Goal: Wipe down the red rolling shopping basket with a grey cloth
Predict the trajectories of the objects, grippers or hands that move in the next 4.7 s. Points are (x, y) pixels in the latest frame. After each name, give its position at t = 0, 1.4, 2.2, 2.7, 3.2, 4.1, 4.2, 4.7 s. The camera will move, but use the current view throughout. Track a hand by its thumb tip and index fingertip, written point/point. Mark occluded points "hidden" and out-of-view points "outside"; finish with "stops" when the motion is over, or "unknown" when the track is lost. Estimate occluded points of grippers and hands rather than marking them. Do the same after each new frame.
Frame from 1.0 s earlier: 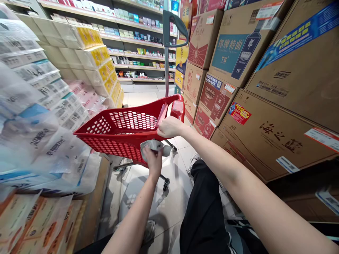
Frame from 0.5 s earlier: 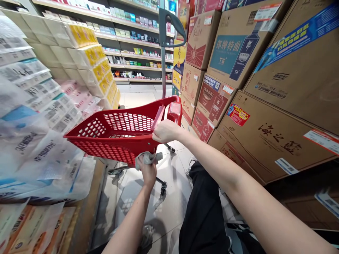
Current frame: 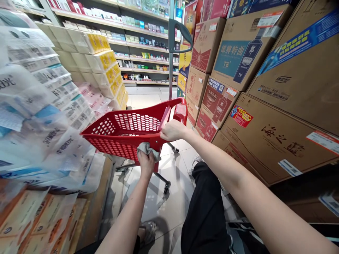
red rolling shopping basket: (136, 131) (140, 137) (138, 136) (136, 135) stops
grey cloth: (148, 150) (162, 145) (160, 143) (136, 150) (126, 152) (141, 150) (149, 148) (157, 150)
left hand: (151, 151)/(149, 150) (167, 148)/(168, 140) (170, 148)/(165, 138) (148, 154)/(141, 144) (136, 150)/(131, 146) (156, 150)/(149, 143) (163, 149)/(156, 141) (168, 151)/(162, 144)
right hand: (162, 134)/(169, 135) (170, 131)/(175, 134) (168, 131)/(175, 133) (166, 131)/(173, 134) stops

